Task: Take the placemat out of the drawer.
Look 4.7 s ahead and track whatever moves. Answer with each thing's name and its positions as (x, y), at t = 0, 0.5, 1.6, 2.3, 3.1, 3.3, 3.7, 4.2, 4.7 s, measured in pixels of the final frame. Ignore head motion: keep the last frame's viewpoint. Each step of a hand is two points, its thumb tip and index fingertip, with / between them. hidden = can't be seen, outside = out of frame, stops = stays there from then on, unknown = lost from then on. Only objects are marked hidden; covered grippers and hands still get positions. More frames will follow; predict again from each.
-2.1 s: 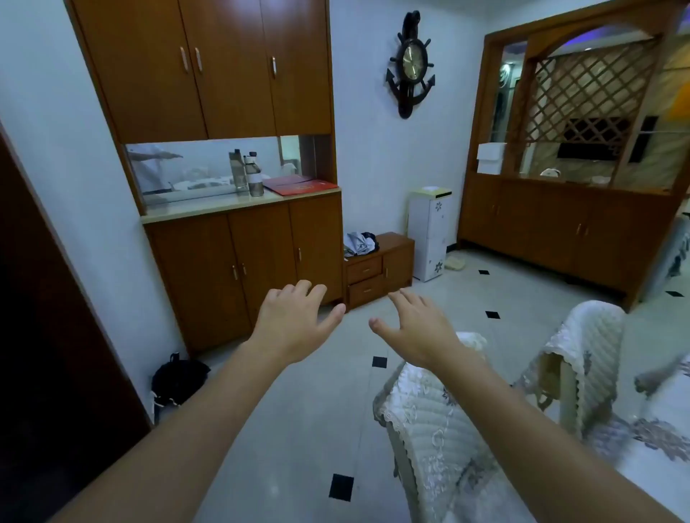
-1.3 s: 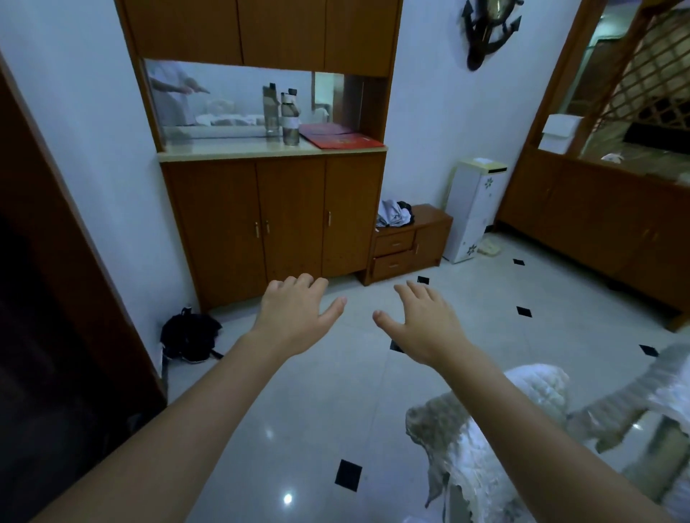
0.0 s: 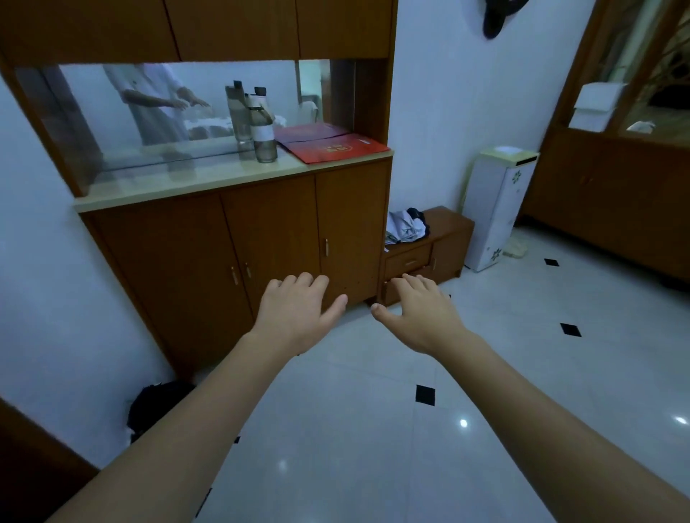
left hand: (345, 294)/(325, 277) (386, 228)/(377, 223) (483, 182)/(471, 184) (537, 174)/(530, 173) (492, 148)/(478, 155) (491, 147)/(480, 152) (466, 146)/(454, 148) (470, 148)/(458, 148) (464, 145)/(452, 146)
right hand: (373, 302)/(393, 278) (406, 238)/(428, 228) (497, 191)/(513, 190) (552, 178)/(567, 180) (499, 154)/(502, 153) (499, 147)/(504, 147) (474, 146)/(475, 146) (476, 147)/(472, 148) (471, 144)/(467, 143)

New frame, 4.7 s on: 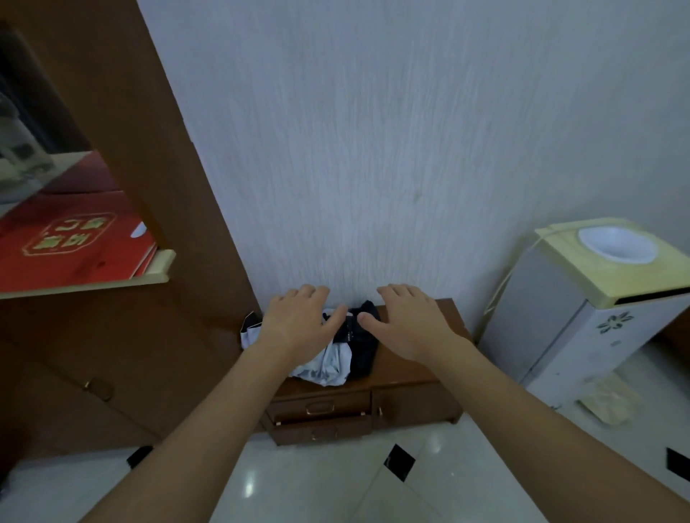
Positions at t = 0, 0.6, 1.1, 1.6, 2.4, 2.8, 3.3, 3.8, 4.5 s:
left hand: (342, 306)/(325, 288) (378, 298)/(352, 288) (396, 354)/(363, 342) (336, 399)/(313, 396) (297, 418)/(280, 415) (320, 443)/(304, 439) (323, 445)/(314, 445) (331, 436)/(323, 433) (325, 443)/(317, 448)
right hand: (360, 310)/(379, 285) (391, 298)/(401, 277) (420, 350)/(412, 323) (364, 388)/(367, 360) (329, 416)/(336, 393) (347, 430)/(351, 410) (340, 436)/(342, 417) stops

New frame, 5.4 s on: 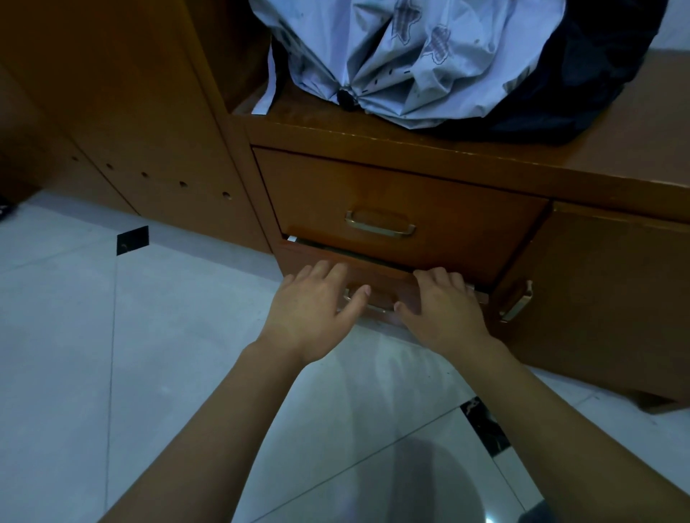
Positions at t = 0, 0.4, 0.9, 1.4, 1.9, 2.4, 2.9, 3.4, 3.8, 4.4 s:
left hand: (365, 285)/(345, 286) (366, 287)/(348, 285) (349, 300)/(335, 293) (347, 298)/(333, 282) (335, 306)/(321, 291) (350, 307)/(335, 288) (335, 322)/(317, 304) (333, 326)/(313, 314) (325, 285)/(308, 266) (327, 266)/(313, 250)
right hand: (396, 299)/(416, 270) (402, 308)/(415, 272) (408, 314)/(409, 294) (402, 313)/(404, 308) (380, 349)/(396, 337) (374, 360)/(384, 348) (368, 378)/(378, 363) (360, 412)/(370, 395) (372, 322)/(376, 293) (353, 248)/(358, 216)

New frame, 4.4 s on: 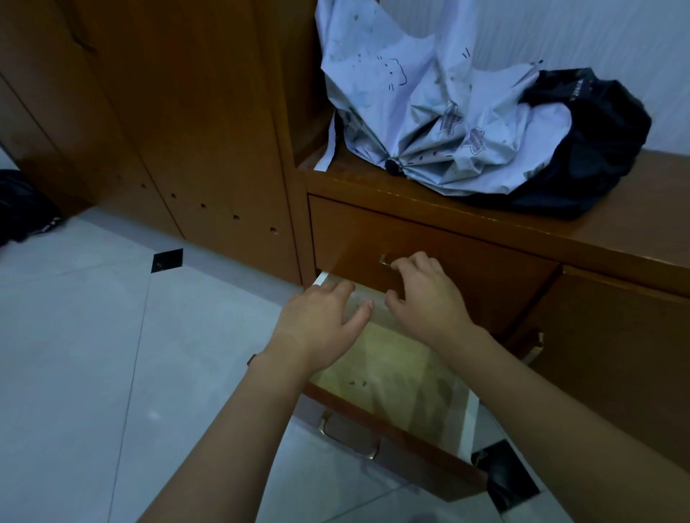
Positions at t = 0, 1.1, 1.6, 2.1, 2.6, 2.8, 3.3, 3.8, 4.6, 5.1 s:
upper wooden drawer: (420, 270) (405, 277) (403, 289) (399, 309) (380, 353) (378, 368) (373, 369) (381, 354) stops
left hand: (369, 299)/(353, 284) (364, 252)/(352, 244) (380, 268)/(359, 250) (403, 290)/(363, 271) (384, 351)/(333, 320) (378, 366)/(326, 333) (337, 292)/(313, 325) (320, 273)/(308, 261) (299, 263)/(287, 244) (296, 263)/(267, 271)
right hand: (387, 286)/(393, 260) (404, 255)/(405, 235) (413, 276)/(419, 260) (412, 301)/(424, 293) (385, 359)/(405, 347) (381, 377)/(400, 363) (357, 341)/(371, 329) (351, 310)/(369, 259) (356, 309)/(370, 262) (358, 305)/(372, 264)

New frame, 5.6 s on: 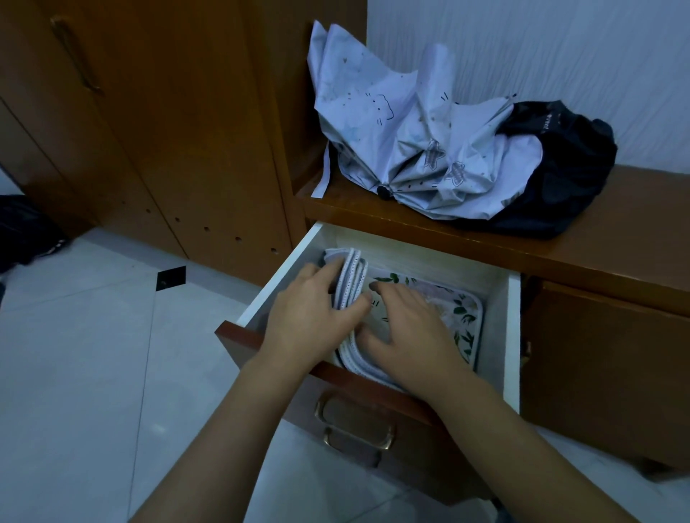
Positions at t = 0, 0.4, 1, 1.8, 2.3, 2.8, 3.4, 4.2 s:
stack of floral placemats: (379, 315) (375, 314) (377, 307) (382, 319) (379, 321) (371, 293) hidden hidden
left hand: (370, 289)/(354, 252) (368, 290)/(350, 243) (317, 274)/(324, 269) (355, 297)/(338, 292) (344, 294)/(335, 284) (341, 271)/(334, 258) outside unknown
right hand: (355, 320)/(363, 285) (359, 312)/(353, 284) (364, 323)/(355, 273) (365, 319)/(380, 272) (382, 306)/(392, 272) (374, 295)/(387, 259) unknown

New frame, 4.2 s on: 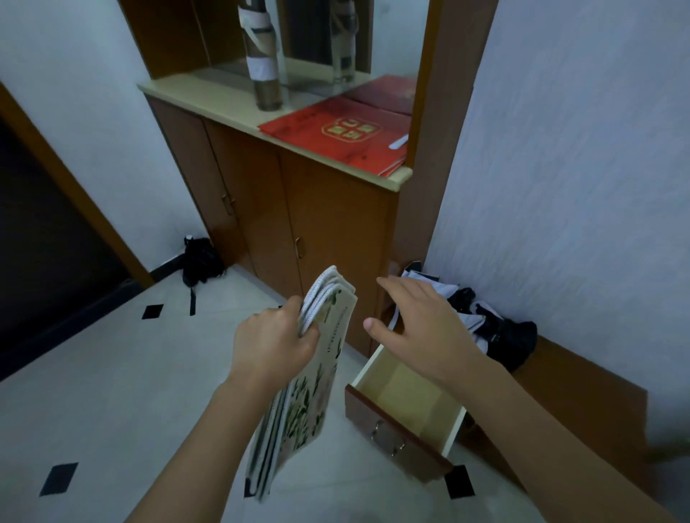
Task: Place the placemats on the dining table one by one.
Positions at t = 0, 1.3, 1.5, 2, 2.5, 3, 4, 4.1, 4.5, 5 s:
stack of floral placemats: (308, 380) outside outside hidden hidden hidden hidden hidden hidden hidden
left hand: (312, 317)/(300, 318) outside unknown
right hand: (366, 313)/(378, 271) outside outside unknown

